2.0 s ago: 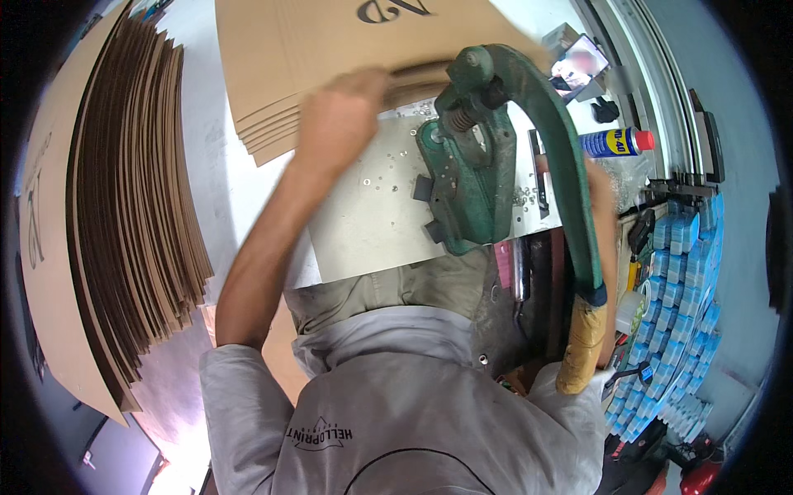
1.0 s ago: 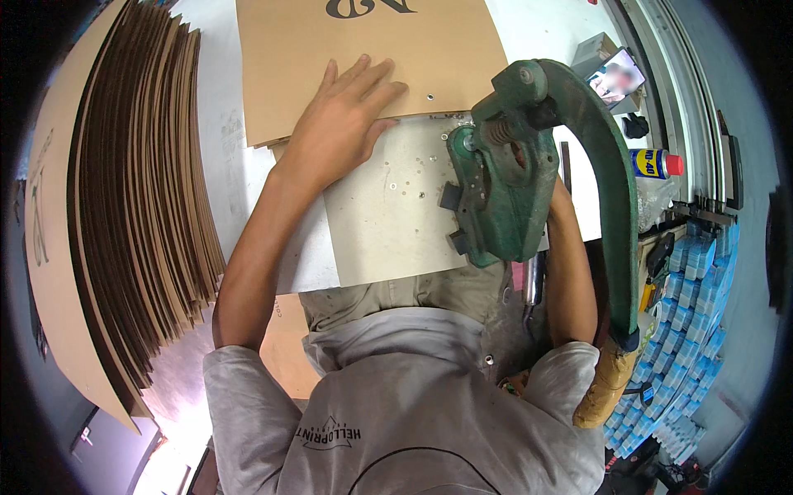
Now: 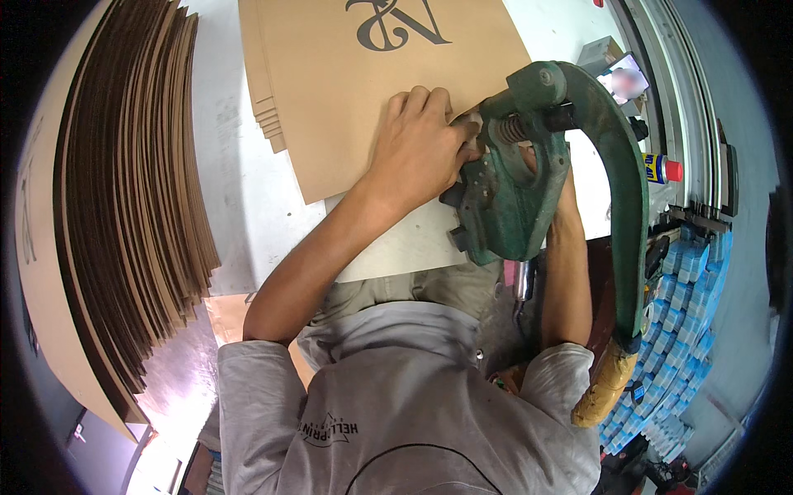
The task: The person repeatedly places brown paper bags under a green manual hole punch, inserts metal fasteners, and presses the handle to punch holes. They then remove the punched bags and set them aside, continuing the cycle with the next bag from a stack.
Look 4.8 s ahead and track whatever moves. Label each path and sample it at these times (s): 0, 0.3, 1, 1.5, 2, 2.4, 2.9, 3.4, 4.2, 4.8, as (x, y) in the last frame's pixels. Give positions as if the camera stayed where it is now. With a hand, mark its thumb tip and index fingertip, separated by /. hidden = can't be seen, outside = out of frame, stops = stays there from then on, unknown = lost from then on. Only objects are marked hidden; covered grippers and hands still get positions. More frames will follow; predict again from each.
brown paper bag with logo: (390, 62) (382, 70) (374, 33) (374, 44) (435, 49) (439, 54) (439, 44) (66, 181) (38, 241) (38, 241)
brown paper bag with logo: hidden hidden hidden hidden hidden hidden hidden outside outside (367, 2)
left hand: (473, 151)/(468, 128) (476, 153)/(468, 132) (381, 145)/(401, 110) (378, 128)/(419, 99) (432, 133)/(454, 112) (470, 155)/(465, 132) (462, 143)/(460, 124) (82, 423)/(55, 386) (377, 171)/(361, 139) (395, 82)/(412, 68)
right hand: (521, 139)/(509, 129) (619, 287)/(647, 209) (526, 167)/(521, 155) (493, 145)/(493, 117) (521, 113)/(503, 106) (686, 197)/(670, 149) (681, 258)/(670, 178) (516, 157)/(518, 142) (514, 147)/(514, 128) (503, 132)/(494, 121)

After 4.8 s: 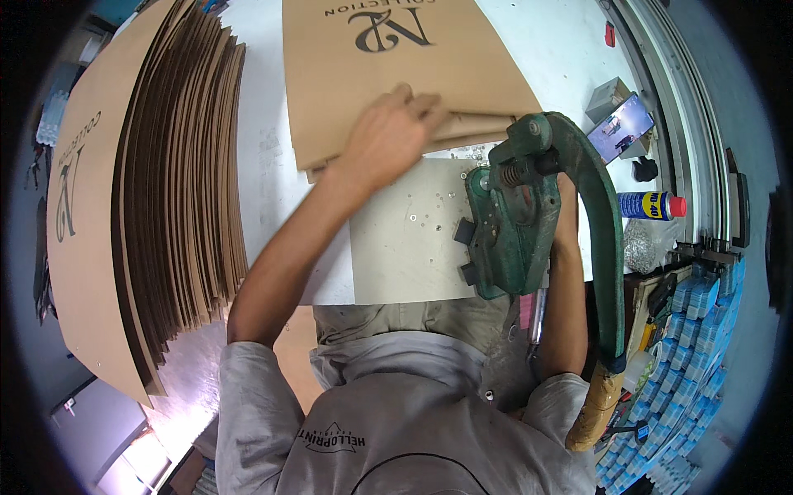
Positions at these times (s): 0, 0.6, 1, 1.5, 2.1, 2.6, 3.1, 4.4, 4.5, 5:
brown paper bag with logo: (394, 56) (411, 101) (408, 109) (399, 92) (402, 111) (409, 94) (417, 87) (465, 115) (458, 111) (457, 113)
green press lever with taped grip: (606, 241) (606, 241) (579, 219) (614, 238) (614, 238) (614, 238) (614, 238) (614, 238) (614, 238) (597, 262)
left hand: (418, 128)/(433, 116) (482, 189)/(480, 173) (483, 194)/(481, 175) (461, 170)/(473, 156) (425, 199)/(455, 184) (379, 169)/(407, 152) (392, 150)/(421, 126) (484, 190)/(483, 178) stops
right hand: (515, 175)/(509, 165) (539, 176)/(529, 177) (487, 327)/(497, 274) (545, 217)/(545, 202) (542, 211)/(543, 202) (510, 184)/(507, 172) (526, 183)/(522, 168) (521, 191)/(520, 184) (571, 194)/(566, 187) (540, 474)/(527, 333)

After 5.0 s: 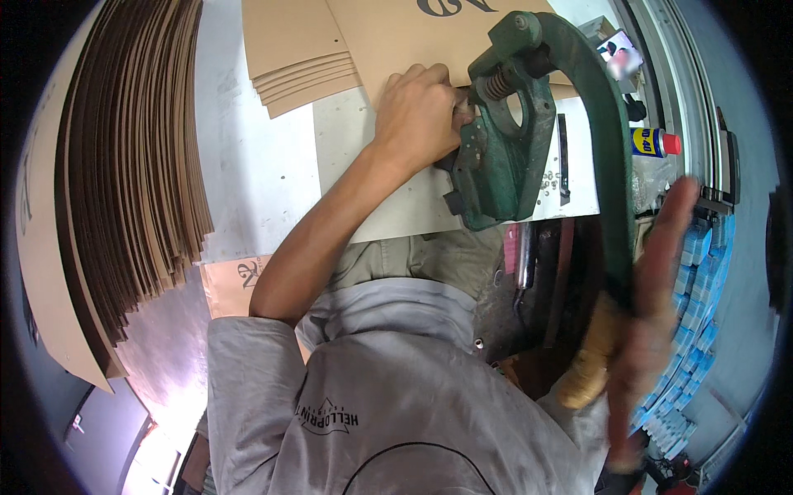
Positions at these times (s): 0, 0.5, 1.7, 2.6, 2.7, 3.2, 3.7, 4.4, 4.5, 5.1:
brown paper bag with logo: (434, 31) (399, 8) outside outside outside outside outside (380, 7) (382, 5) (387, 34)
left hand: (462, 116)/(460, 104) (416, 59)/(417, 54) (337, 45)/(357, 29) (358, 43)/(385, 15) (364, 36)/(390, 8) (392, 20)/(404, 5) outside (419, 53)/(412, 54) (418, 62)/(427, 57) (464, 115)/(458, 99)
right hand: (565, 427)/(540, 251) (600, 167)/(588, 143) (499, 127)/(503, 105) (508, 131)/(515, 108) (510, 123)/(514, 108) (520, 102)/(503, 96) (524, 102)/(503, 97) (523, 93)/(499, 90) (525, 92)/(499, 88) (526, 103)/(503, 101)

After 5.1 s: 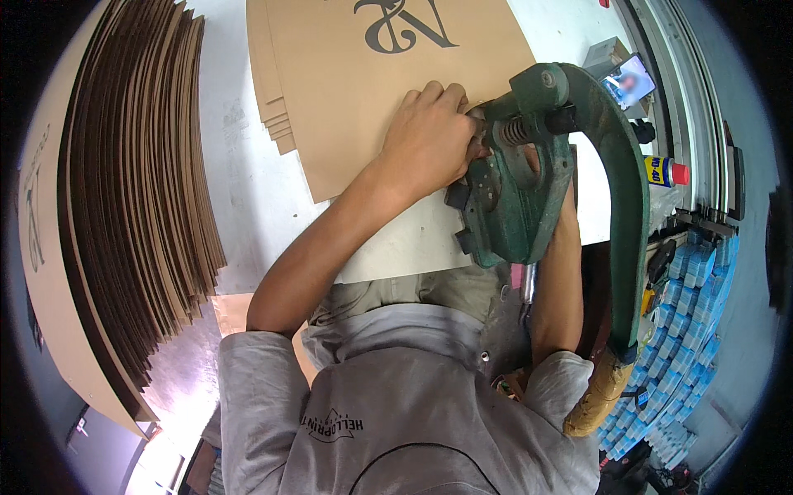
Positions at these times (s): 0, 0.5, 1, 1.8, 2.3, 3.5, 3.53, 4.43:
brown paper bag with logo: (396, 62) (397, 60) (386, 59) (381, 67) (386, 41) (406, 34) (406, 35) (451, 56)
green press lever with taped grip: (629, 210) (629, 210) (604, 201) (635, 245) (625, 200) stops
left hand: (477, 149)/(470, 132) (476, 150)/(466, 129) (471, 150)/(462, 123) (464, 147)/(459, 127) (388, 149)/(411, 114) (364, 129)/(405, 95) (367, 127)/(406, 96) (476, 149)/(471, 135)
right hand: (538, 134)/(515, 130) (536, 139)/(528, 129) (521, 387)/(551, 246) (574, 454)/(602, 331) (529, 178)/(530, 164) (497, 159)/(497, 140) (497, 157)/(496, 139) (515, 147)/(503, 144)

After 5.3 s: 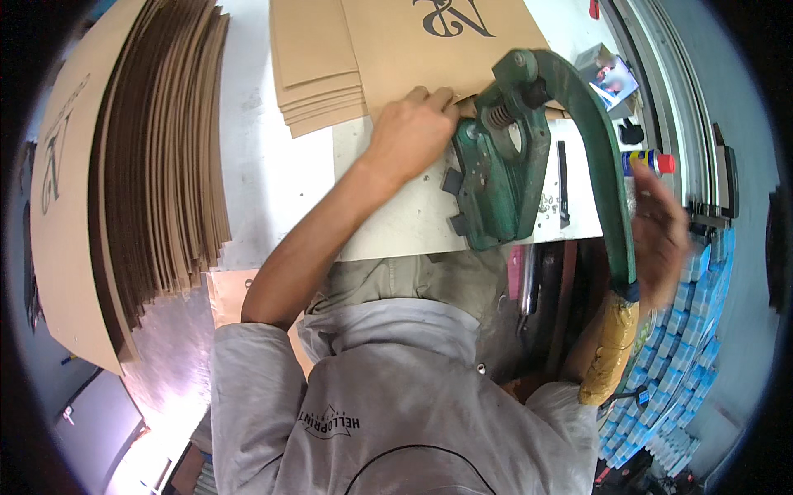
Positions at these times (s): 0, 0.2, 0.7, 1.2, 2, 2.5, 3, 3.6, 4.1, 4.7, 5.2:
brown paper bag with logo: (440, 40) outside hidden hidden (84, 124) (73, 147) (75, 193) (57, 183) (60, 152) (57, 128) (57, 128)
tall stack of brown paper bags: (161, 167) (161, 167) (161, 167) (161, 167) (145, 145) (147, 148) (171, 151) (153, 143) (154, 132) stops
left hand: (440, 121)/(449, 109) (362, 46)/(371, 35) (90, 418)/(67, 380) (79, 350)/(83, 348) (174, 4)/outside unknown
right hand: (670, 233)/(639, 174) (540, 174)/(545, 153) (542, 193)/(543, 181) (548, 233)/(544, 225) (522, 258)/(523, 252) (538, 264)/(533, 262) (423, 319)/(424, 306) (141, 355)/(81, 260) (135, 354)/(72, 276) (534, 258)/(552, 248) (499, 203)/(535, 166)

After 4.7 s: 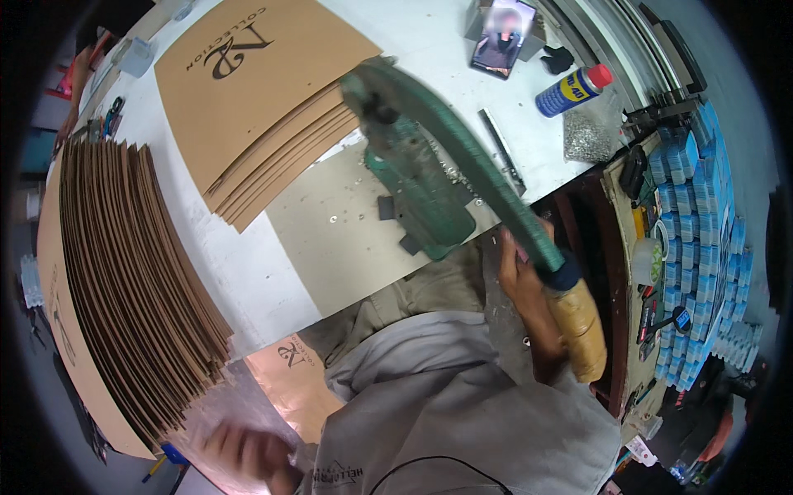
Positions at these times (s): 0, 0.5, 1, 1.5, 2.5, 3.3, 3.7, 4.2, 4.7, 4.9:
silver utility knife: (502, 151) (502, 151) (502, 151) (502, 151) (502, 151) (502, 151) (502, 151) (469, 101) (489, 110) (492, 109)
pile of small metal eyelets: (456, 176) (456, 176) (414, 122) (448, 175) (422, 154) (403, 154) (412, 165) (447, 164) stops
left hand: (251, 432)/(236, 431) (306, 300)/(288, 286) (307, 285)/(289, 275) (296, 292)/(276, 283) (299, 294)/(283, 286) (302, 285)/(283, 277) (313, 274)/(302, 264) (312, 277)/(301, 266) (317, 283)/(292, 271) (318, 281)/(293, 271)
right hand: (506, 234)/(519, 217) (445, 200)/(464, 145) (422, 145)/(424, 118) (382, 146)/(371, 140) (448, 139)/(440, 128) (432, 156)/(409, 131) (436, 166)/(410, 152) (463, 141)/(446, 117) (495, 128)/(496, 117) (504, 120)/(504, 108)

